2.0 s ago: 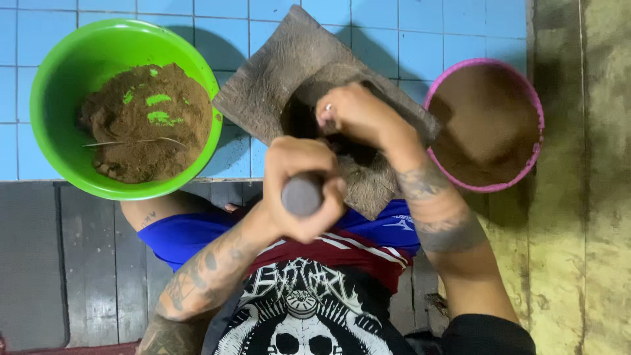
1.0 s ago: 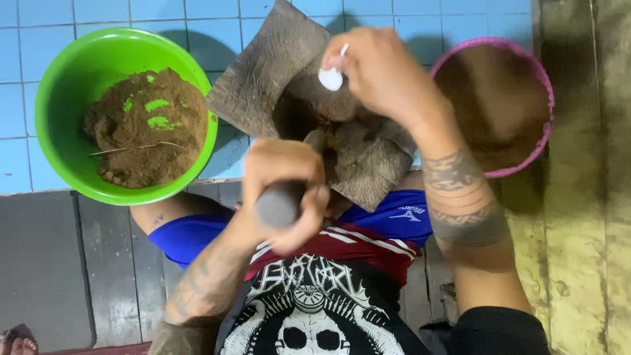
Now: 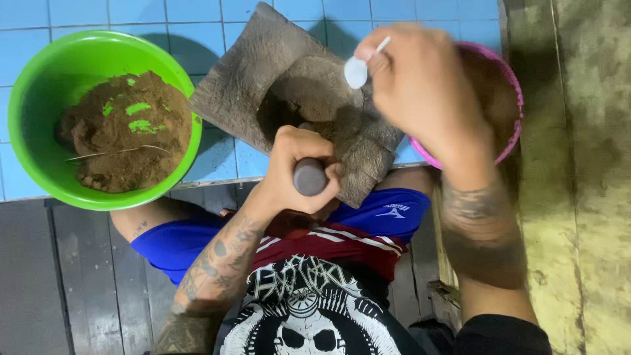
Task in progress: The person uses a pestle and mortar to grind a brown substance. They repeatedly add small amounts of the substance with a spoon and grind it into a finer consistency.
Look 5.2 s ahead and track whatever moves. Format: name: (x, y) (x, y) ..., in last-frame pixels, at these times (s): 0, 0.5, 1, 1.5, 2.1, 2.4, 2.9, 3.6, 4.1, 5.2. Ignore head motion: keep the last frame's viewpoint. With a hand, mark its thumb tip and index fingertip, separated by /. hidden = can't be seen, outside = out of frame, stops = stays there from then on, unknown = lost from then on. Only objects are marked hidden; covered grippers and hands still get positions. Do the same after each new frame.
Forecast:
dark wooden pestle: (310, 173) (264, 170) (279, 192) (295, 165) (278, 173) (268, 185) (286, 158) (278, 160) (247, 219) (283, 176)
small white plastic spoon: (362, 65) (317, 81) (300, 117) (352, 60) (303, 46) (307, 99) (379, 48) (329, 39) (314, 109) (344, 37)
left hand: (340, 166)/(309, 177) (304, 160)/(284, 179) (313, 185)/(295, 198) (327, 155)/(307, 170) (315, 162)/(295, 178) (307, 171)/(291, 189) (322, 148)/(300, 163) (316, 151)/(292, 165) (299, 204)/(278, 229) (316, 167)/(296, 179)
right hand: (372, 52)/(362, 60) (320, 68)/(307, 76) (314, 124)/(293, 131) (357, 46)/(352, 53) (309, 31)/(297, 41) (312, 98)/(296, 105) (393, 34)/(381, 41) (335, 20)/(324, 34) (306, 109)/(305, 115) (354, 32)/(337, 28)

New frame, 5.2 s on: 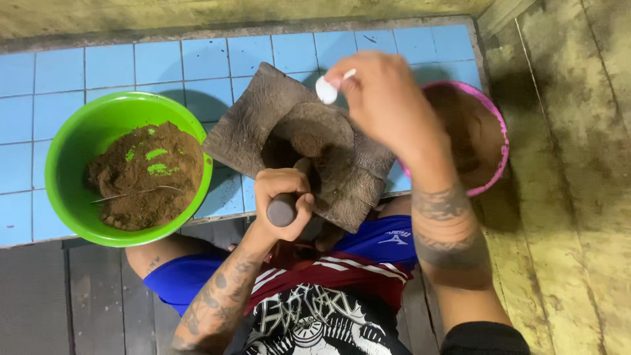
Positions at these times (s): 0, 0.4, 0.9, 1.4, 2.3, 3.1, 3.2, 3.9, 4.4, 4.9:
dark wooden pestle: (284, 204) (261, 234) (260, 187) (286, 190) (262, 191) (286, 197) (279, 206) (269, 205) (260, 186) (251, 265)
small white plastic spoon: (331, 86) (306, 141) (347, 123) (328, 107) (336, 113) (307, 111) (302, 135) (326, 136) (310, 95) (317, 145)
left hand: (312, 195)/(296, 206) (299, 221)/(285, 237) (289, 175)/(282, 190) (315, 181)/(298, 194) (296, 179)/(285, 197) (315, 189)/(302, 202) (312, 198)/(295, 211) (301, 193)/(287, 213) (295, 180)/(281, 193) (299, 251)/(280, 266)
right hand: (338, 82)/(325, 79) (309, 146)/(298, 149) (357, 108)/(342, 115) (333, 100)/(325, 103) (349, 107)/(335, 113) (320, 100)/(303, 110) (300, 133)/(293, 141) (328, 136)/(327, 143) (313, 85)/(305, 92) (315, 139)/(309, 146)

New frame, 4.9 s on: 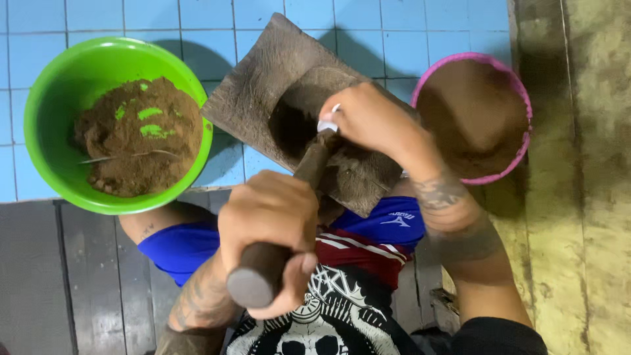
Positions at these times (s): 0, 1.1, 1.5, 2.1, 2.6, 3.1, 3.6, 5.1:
dark wooden pestle: (262, 264) (280, 184) (252, 261) (280, 200) (275, 181) (264, 259) (300, 177) (299, 181)
small white plastic spoon: (329, 121) (317, 73) (313, 123) (322, 109) (322, 51) (323, 107) hidden (335, 116)
left hand: (320, 253)/(294, 265) (317, 173)/(300, 188) (313, 235)/(288, 250) (327, 186)/(304, 209) (314, 172)/(300, 185) (325, 241)/(298, 256) (336, 168)/(315, 186) (335, 174)/(315, 188)
right hand: (329, 115)/(321, 121) (323, 57)/(305, 68) (316, 124)/(307, 134) (325, 128)/(328, 119) (325, 46)/(318, 50) (322, 98)/(317, 104) (343, 122)/(343, 129) (341, 109)/(331, 115)

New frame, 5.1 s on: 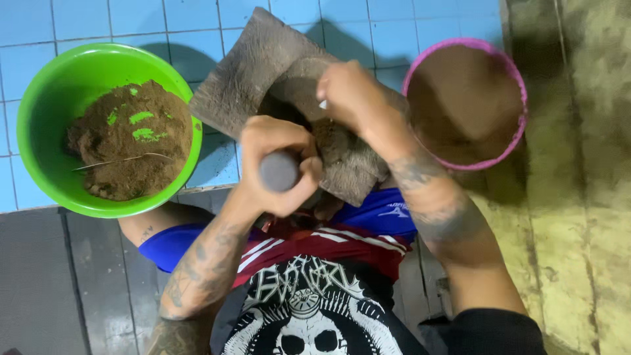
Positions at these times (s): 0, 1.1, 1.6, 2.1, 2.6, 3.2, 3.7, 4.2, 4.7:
dark wooden pestle: (279, 169) (289, 189) (246, 237) (261, 180) (261, 190) (239, 248) (276, 189) (297, 176) (241, 251)
small white plastic spoon: (323, 104) (331, 68) (316, 103) (301, 68) (317, 78) (313, 109) (300, 106) (345, 75) (322, 103)
left hand: (314, 159)/(297, 174) (320, 183)/(298, 197) (300, 211)/(277, 234) (298, 165)/(279, 184) (303, 176)/(278, 198) (300, 223)/(276, 242) (312, 177)/(296, 195) (327, 169)/(312, 181) (297, 224)/(279, 240)
right hand: (329, 97)/(320, 103) (341, 58)/(333, 65) (317, 104)/(302, 113) (300, 58)/(289, 60) (319, 62)/(314, 72) (312, 103)/(308, 115) (297, 111)/(294, 123) (352, 56)/(353, 69) (321, 84)/(316, 90)

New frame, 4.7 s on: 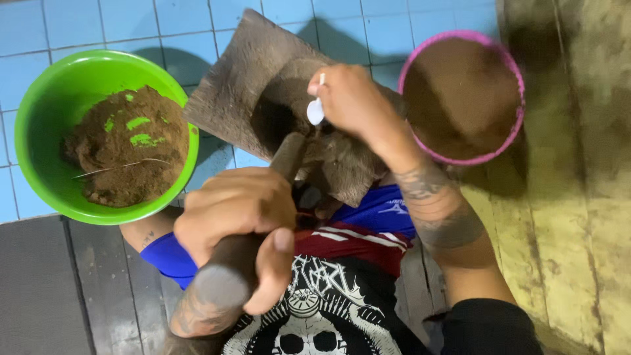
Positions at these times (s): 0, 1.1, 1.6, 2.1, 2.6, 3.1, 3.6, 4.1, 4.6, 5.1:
dark wooden pestle: (237, 256) (272, 201) (275, 196) (256, 185) (281, 178) (276, 185) (255, 242) (274, 171) (288, 185) (236, 246)
small white plastic spoon: (317, 105) (304, 101) (323, 101) (316, 109) (309, 105) (325, 102) (315, 121) (282, 96) (332, 93) (310, 123)
left hand: (291, 228)/(275, 244) (304, 189)/(295, 202) (308, 184)/(294, 194) (293, 172)/(282, 192) (313, 166)/(297, 182) (314, 170)/(295, 189) (306, 221)/(285, 244) (304, 162)/(291, 178) (318, 172)/(304, 188) (289, 224)/(272, 246)
right hand: (316, 86)/(311, 93) (322, 115)/(308, 120) (336, 111)/(327, 112) (325, 97)/(322, 108) (321, 104)/(312, 106) (330, 87)/(329, 101) (312, 112)/(310, 129) (292, 85)/(283, 100) (334, 82)/(330, 90) (326, 119)/(307, 134)

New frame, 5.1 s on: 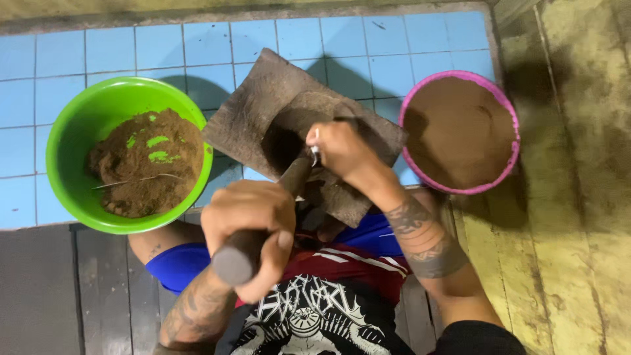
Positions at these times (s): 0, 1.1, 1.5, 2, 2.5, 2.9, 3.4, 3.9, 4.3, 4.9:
dark wooden pestle: (244, 249) (252, 182) (244, 253) (268, 208) (284, 207) (260, 247) (257, 200) (265, 217) (280, 211) (283, 210)
small white plastic spoon: (314, 147) (337, 118) (313, 144) (304, 132) (337, 117) (316, 145) (295, 117) (307, 120) (305, 118) (303, 115)
left hand: (291, 232)/(275, 252) (285, 175)/(274, 192) (296, 238)/(273, 257) (298, 200)/(287, 216) (315, 202)/(302, 214) (308, 229)/(281, 248) (288, 187)/(278, 204) (298, 206)/(287, 225) (312, 197)/(294, 216) (317, 201)/(298, 215)
right hand: (330, 144)/(312, 156) (339, 114)/(332, 122) (313, 133)/(308, 145) (301, 131)/(292, 138) (341, 105)/(335, 110) (319, 141)/(312, 152) (295, 109)/(291, 111) (313, 104)/(305, 114) (322, 133)/(315, 137) (312, 108)/(307, 116)

